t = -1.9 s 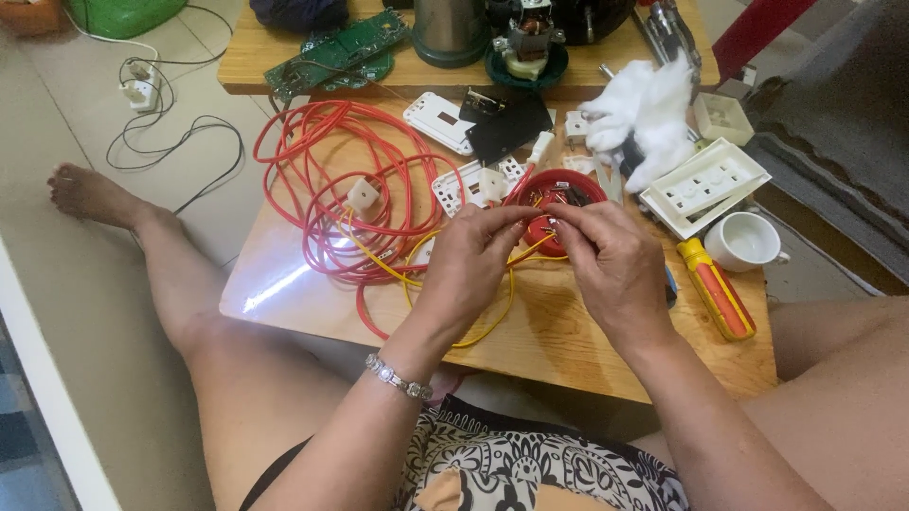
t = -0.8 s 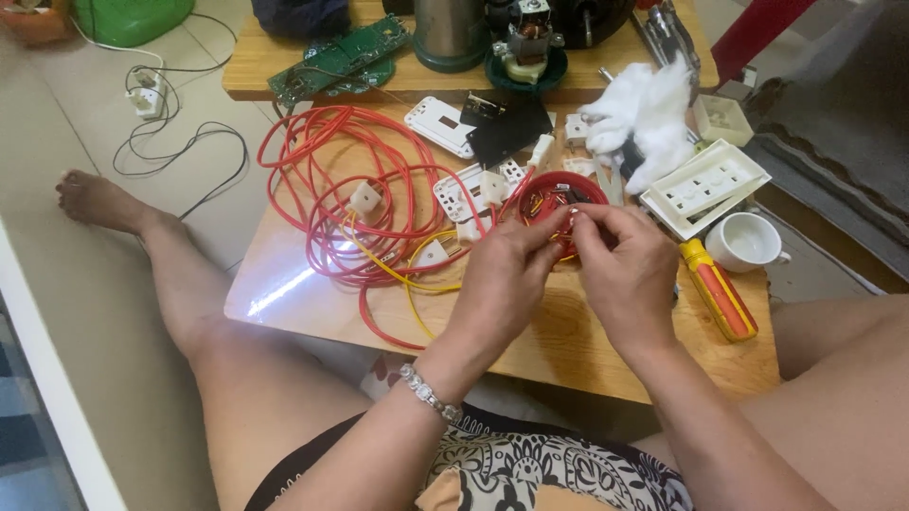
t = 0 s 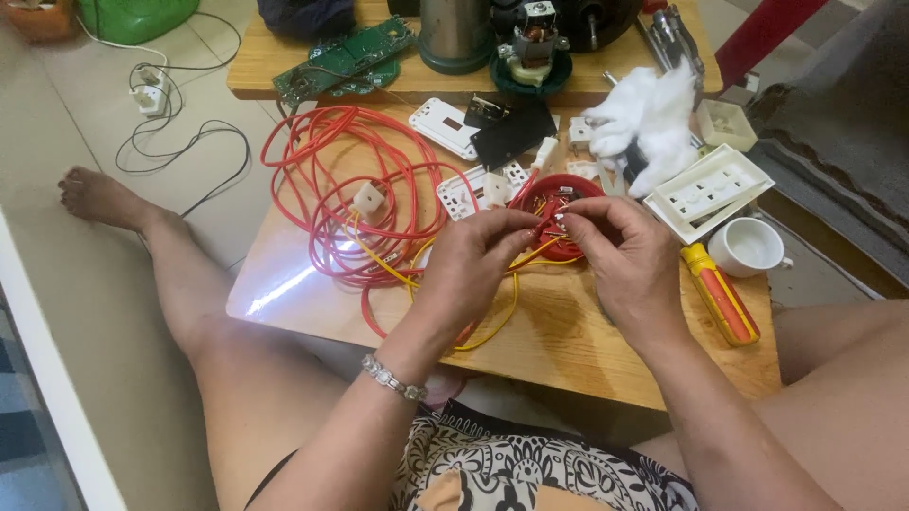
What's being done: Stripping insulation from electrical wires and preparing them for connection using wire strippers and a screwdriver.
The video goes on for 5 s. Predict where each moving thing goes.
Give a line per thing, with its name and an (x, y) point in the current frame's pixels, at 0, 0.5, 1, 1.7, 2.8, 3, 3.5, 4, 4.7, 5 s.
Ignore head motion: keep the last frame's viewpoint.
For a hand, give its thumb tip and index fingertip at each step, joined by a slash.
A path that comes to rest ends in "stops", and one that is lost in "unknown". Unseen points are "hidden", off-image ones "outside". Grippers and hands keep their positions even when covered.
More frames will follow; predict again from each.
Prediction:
red electrical wire: (518, 216) (495, 239) (506, 220) (507, 221) (510, 221) (513, 221) (506, 219) (512, 219) (516, 215) (518, 211)
left hand: (530, 240)/(544, 221) (491, 218)/(495, 214) (509, 216)/(506, 221) (501, 206)/(501, 212) (503, 205)/(506, 215) (512, 203)/(515, 215) (490, 200)/(495, 207) (510, 203)/(512, 211) (502, 201)/(518, 234) (525, 219)/(526, 200)
right hand: (564, 220)/(565, 213) (531, 251)/(525, 258) (530, 256)/(524, 264) (525, 243)/(531, 239) (528, 243)/(523, 248) (534, 235)/(526, 251) (530, 235)/(522, 241) (534, 237)/(525, 244) (552, 229)/(543, 220) (575, 222)/(561, 213)

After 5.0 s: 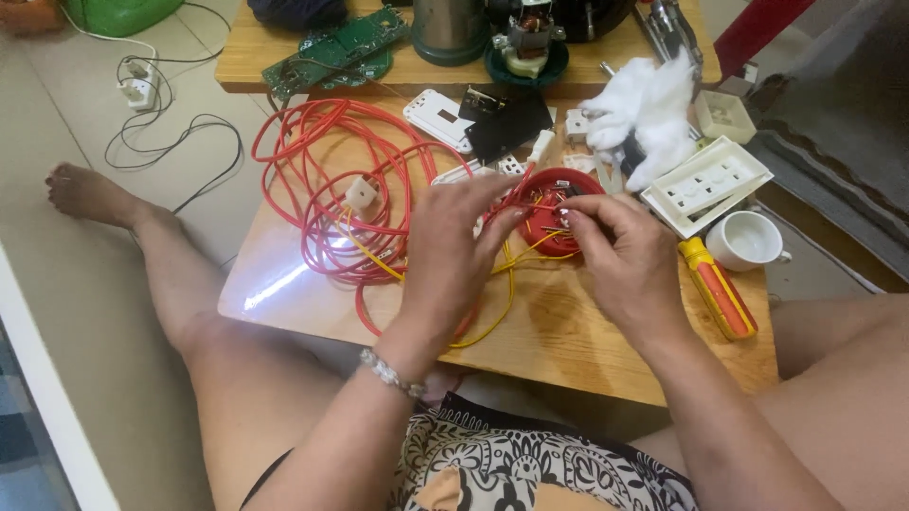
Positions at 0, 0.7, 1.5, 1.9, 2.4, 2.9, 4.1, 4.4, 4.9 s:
red electrical wire: (514, 206) (525, 216) (554, 226) (552, 222) (556, 223) (564, 226) (567, 229) (557, 233) (529, 250)
left hand: (522, 214)/(523, 195) (515, 216)/(528, 217) (550, 233)/(560, 232) (543, 232)/(554, 228) (544, 222)/(562, 228) (561, 218)/(574, 232) (558, 232)/(572, 240) (546, 240)/(557, 249) (522, 240)/(524, 244)
right hand: (573, 217)/(558, 207) (573, 213)/(566, 197) (588, 206)/(584, 195) (567, 203)/(566, 189) (601, 183)/(573, 179) (605, 180)/(581, 179) (590, 192)/(577, 189) (576, 203)/(564, 200) (550, 217)/(544, 217)

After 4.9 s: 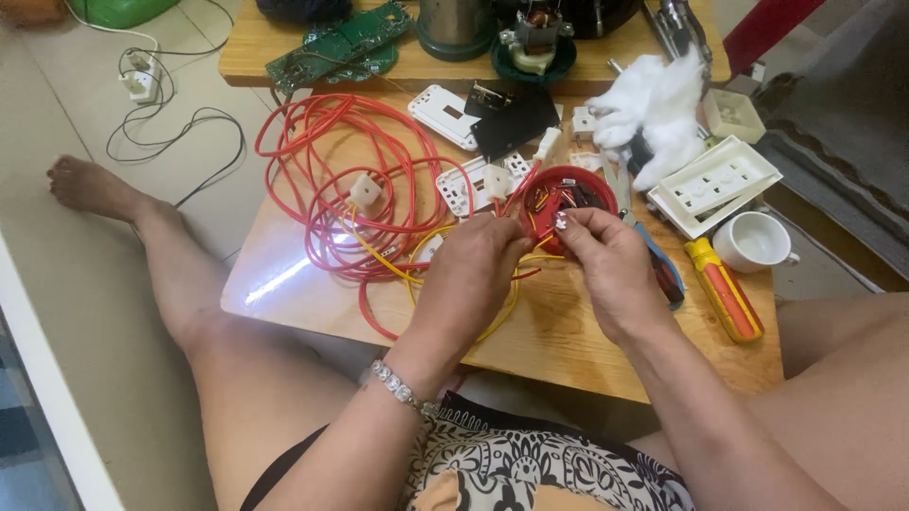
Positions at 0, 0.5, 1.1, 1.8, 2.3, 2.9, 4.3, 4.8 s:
red and black pliers: (622, 224) (622, 224) (601, 238) (643, 227) (635, 219) stops
red electrical wire: (533, 250) (545, 252) (504, 223) (505, 230) (510, 238) (522, 263) (466, 290) (466, 290)
left hand: (526, 240)/(528, 244) (540, 260)/(544, 252) (506, 233)/(506, 226) (524, 244)/(516, 237) (535, 222)/(521, 199) (512, 250)/(532, 239) (528, 246)/(506, 226) (512, 243)/(524, 230)
right hand: (554, 217)/(548, 217) (554, 231)/(545, 234) (584, 255)/(613, 224) (630, 248)/(660, 219) (592, 239)/(601, 213) (612, 250)/(602, 234) (612, 268)/(603, 247) (637, 265)/(650, 246)

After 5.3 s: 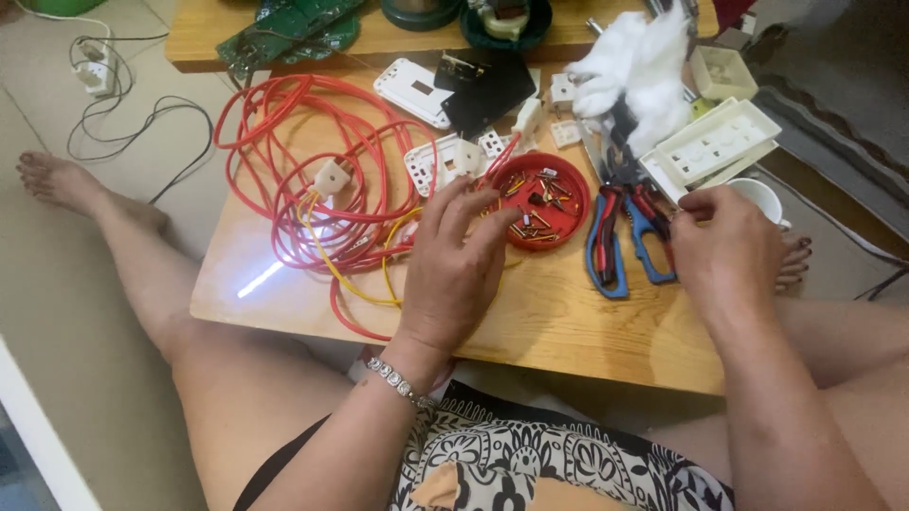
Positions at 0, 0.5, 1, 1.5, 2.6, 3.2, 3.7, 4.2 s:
small orange screwdriver: hidden hidden hidden hidden hidden (312, 126) (523, 208) (590, 230)
left hand: (503, 233)/(513, 207) (395, 193)/(420, 169) (328, 223)/(337, 204) (373, 232)/(374, 219) (373, 221)/(368, 221) (303, 140)/(289, 137) (519, 223)/(506, 215) (473, 175)/(457, 193)
right hand: (688, 217)/(689, 211) (606, 220)/(602, 201) (500, 274)/(495, 236) (502, 274)/(496, 243) (507, 278)/(502, 249) (509, 255)/(503, 245) (541, 202)/(533, 214) (588, 203)/(581, 206)

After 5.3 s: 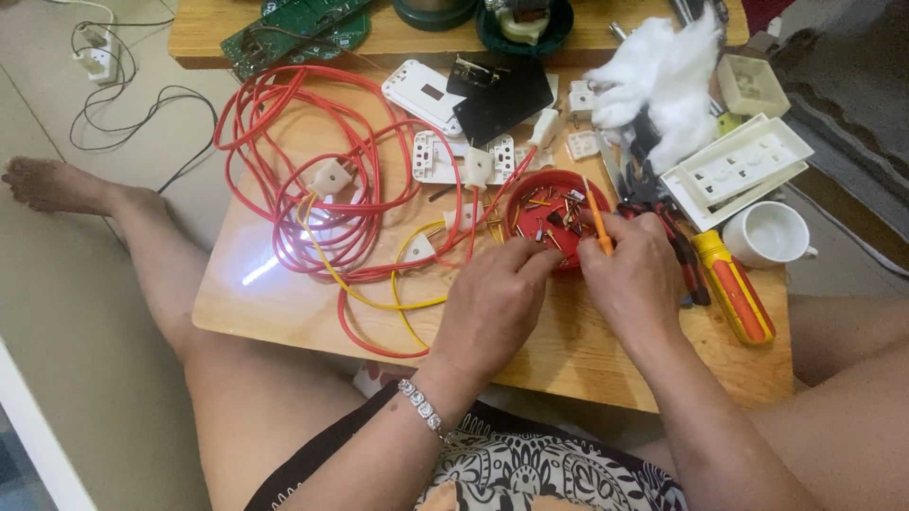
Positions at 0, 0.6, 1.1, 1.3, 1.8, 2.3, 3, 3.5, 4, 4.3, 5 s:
small orange screwdriver: (602, 231) (595, 229) (583, 230) (581, 227) (577, 230) (564, 231) (582, 221) (570, 222) (536, 240) (528, 241) (522, 254)
red electrical wire: (467, 255) (468, 251) (465, 255) (466, 254) (454, 260) (464, 254) (482, 259) (531, 223) (503, 223) (490, 235) (465, 264)
left hand: (542, 268)/(560, 263) (528, 261)/(542, 245) (535, 262)/(549, 248) (536, 258)/(549, 249) (530, 260)/(542, 247) (536, 263)/(546, 249) (554, 218)/(559, 227) (517, 205)/(518, 204) (489, 182)/(488, 186) (480, 190)/(480, 195) (476, 218)/(477, 227)
right hand: (590, 246)/(586, 222) (582, 241)/(581, 227) (570, 240)/(577, 228) (569, 241)/(578, 229) (562, 246)/(568, 241) (550, 251)/(560, 250) (557, 229)/(553, 219) (557, 233)/(547, 227) (549, 258)/(536, 227) (546, 257)/(530, 231) (541, 268)/(526, 248)

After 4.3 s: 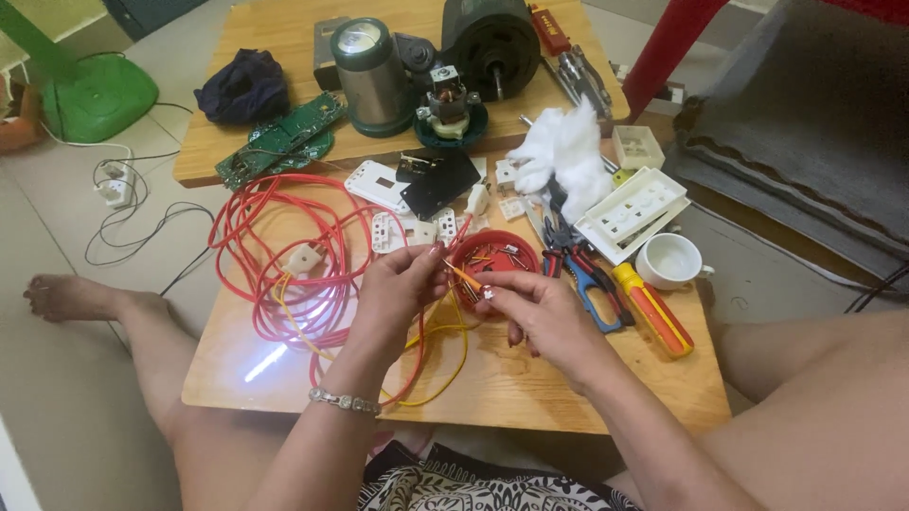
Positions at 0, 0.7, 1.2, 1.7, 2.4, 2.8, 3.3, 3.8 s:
red electrical wire: (433, 284) (423, 312) stops
left hand: (436, 248)/(441, 251) (438, 271)/(443, 279) (435, 268)/(440, 275) (436, 268)/(440, 274) (439, 269)/(441, 278) stops
right hand: (491, 298)/(480, 277) (491, 308)/(482, 293) (494, 314)/(477, 288) (493, 313)/(485, 293) (502, 311)/(484, 296) (506, 299)/(486, 306) (501, 308)/(485, 299) (506, 298)/(495, 308)

